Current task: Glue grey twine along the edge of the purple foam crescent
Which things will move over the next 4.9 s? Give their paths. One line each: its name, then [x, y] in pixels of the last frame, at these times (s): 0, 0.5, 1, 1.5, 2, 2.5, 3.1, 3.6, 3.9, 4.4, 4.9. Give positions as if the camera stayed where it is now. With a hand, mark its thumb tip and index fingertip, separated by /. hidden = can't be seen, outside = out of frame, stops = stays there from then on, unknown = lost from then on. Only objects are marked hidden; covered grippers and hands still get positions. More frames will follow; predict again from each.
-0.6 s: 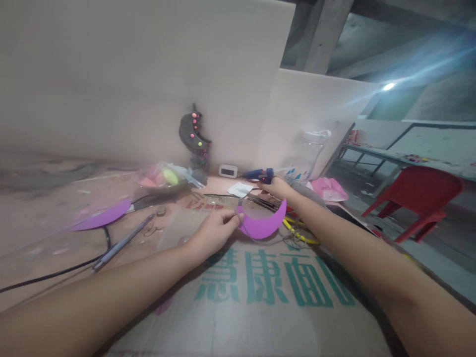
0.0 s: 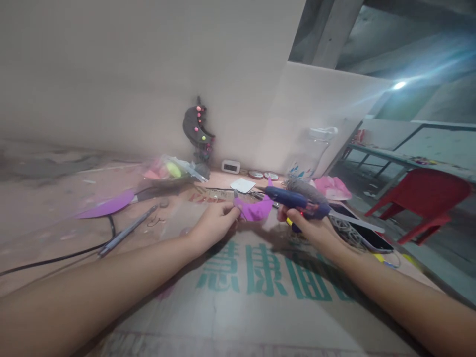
purple foam crescent: [256, 211] [259, 220] [259, 222] [259, 223] [260, 223] [260, 223] [260, 222] [260, 222] [260, 221] [275, 227] [272, 226]
blue hot glue gun: [296, 202] [285, 217] [282, 218] [282, 219] [282, 219] [282, 218] [282, 217] [282, 216] [284, 214] [301, 167] [259, 175]
left hand: [242, 208]/[238, 223] [245, 213]/[238, 228] [245, 215]/[239, 230] [246, 217]/[240, 232] [246, 216]/[239, 231] [246, 216]/[240, 231] [246, 216]/[239, 231] [245, 216]/[239, 232] [246, 216]/[239, 231] [252, 218]/[245, 231] [251, 218]/[244, 232]
right hand: [284, 207]/[282, 216] [274, 224]/[279, 225] [270, 223]/[281, 226] [270, 222]/[282, 226] [269, 222]/[283, 227] [270, 222]/[283, 226] [269, 222]/[282, 226] [268, 220]/[278, 222] [273, 216]/[282, 224] [296, 167]/[291, 178] [257, 181]/[261, 184]

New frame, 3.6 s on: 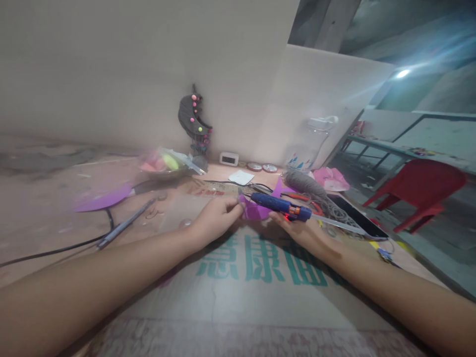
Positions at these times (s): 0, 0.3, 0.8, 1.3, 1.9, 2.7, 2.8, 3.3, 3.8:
purple foam crescent: [258, 212] [258, 212] [273, 217] [271, 216] [260, 205] [258, 209] [261, 209] [270, 214] [278, 227]
blue hot glue gun: [280, 206] [282, 204] [301, 158] [257, 168] stops
grey twine: [330, 206] [330, 206] hidden hidden [294, 174] [276, 192] [285, 183] [289, 178] [253, 197]
left hand: [244, 207]/[238, 222] [245, 207]/[238, 221] [250, 208]/[243, 222] [249, 209]/[243, 222] [243, 201]/[237, 209] [245, 202]/[239, 206] [245, 201]/[238, 206] [249, 203]/[240, 207] [253, 209]/[244, 213]
right hand: [267, 210]/[277, 212] [272, 207]/[280, 214] [295, 157]/[290, 168] [256, 173]/[260, 176] [296, 168]/[298, 169] [272, 196]/[270, 199] [283, 186]/[282, 186] [290, 178]/[289, 176] [252, 204]/[247, 199]

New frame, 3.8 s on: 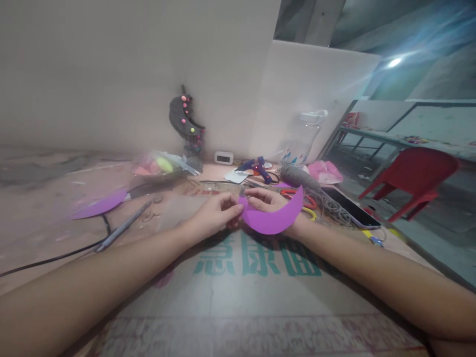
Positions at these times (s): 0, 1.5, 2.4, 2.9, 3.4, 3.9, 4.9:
purple foam crescent: [272, 222] [274, 237] [269, 248] [271, 243] stops
grey twine: [245, 194] [249, 202] stops
right hand: [246, 201]/[242, 196] [252, 198]/[254, 203] [249, 202]/[252, 205] [250, 200]/[252, 203] [249, 203]/[251, 206] [248, 202]/[244, 202] [248, 204]/[241, 202]

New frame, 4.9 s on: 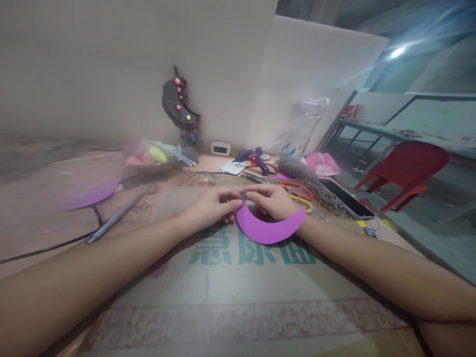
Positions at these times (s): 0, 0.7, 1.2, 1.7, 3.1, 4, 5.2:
left hand: [245, 203]/[244, 206] [245, 203]/[242, 207] [244, 201]/[242, 203] [243, 198]/[241, 201] [244, 203]/[243, 208] [244, 199]/[241, 207] [242, 193]/[238, 203]
right hand: [245, 195]/[239, 193] [246, 195]/[238, 194] [245, 193]/[244, 192] [244, 197]/[249, 197] [248, 190]/[248, 192] [246, 195]/[247, 196] [248, 190]/[249, 193]

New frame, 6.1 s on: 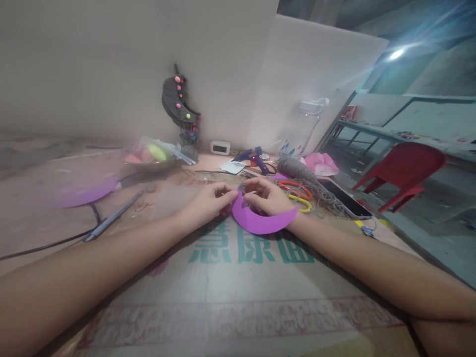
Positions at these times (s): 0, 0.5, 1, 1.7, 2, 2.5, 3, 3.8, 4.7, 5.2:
purple foam crescent: [261, 224] [261, 228] [265, 230] [265, 233] [267, 233] [267, 232] [265, 225] [264, 227] [267, 233] [262, 238]
right hand: [242, 198]/[245, 187] [246, 192]/[244, 189] [245, 192]/[248, 194] stops

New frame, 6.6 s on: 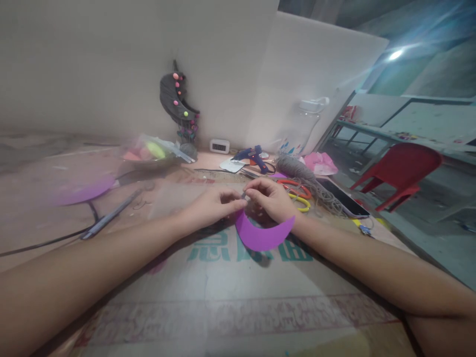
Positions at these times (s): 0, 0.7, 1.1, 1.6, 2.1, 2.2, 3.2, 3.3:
purple foam crescent: [262, 239] [220, 221] [218, 217] [216, 213] [218, 213] [219, 214] [224, 215] [224, 221]
blue hot glue gun: [251, 154] [251, 154] [251, 154] [251, 154] [251, 154] [251, 154] [283, 159] [286, 174]
grey twine: [245, 196] [241, 193] [239, 196] [235, 262] [279, 283] [277, 278] stops
left hand: [246, 204]/[244, 210] [245, 197]/[239, 204] [241, 191]/[235, 197] [236, 184]/[225, 194] [241, 186]/[228, 196] [242, 187]/[229, 197] [242, 190]/[231, 198] [241, 191]/[231, 199]
right hand: [246, 191]/[247, 193] [242, 198]/[240, 195] [245, 196]/[244, 199] [299, 321]/[269, 318] [276, 182]/[275, 186] [274, 173]/[270, 171] [270, 166]/[266, 165] [271, 179]/[266, 182]

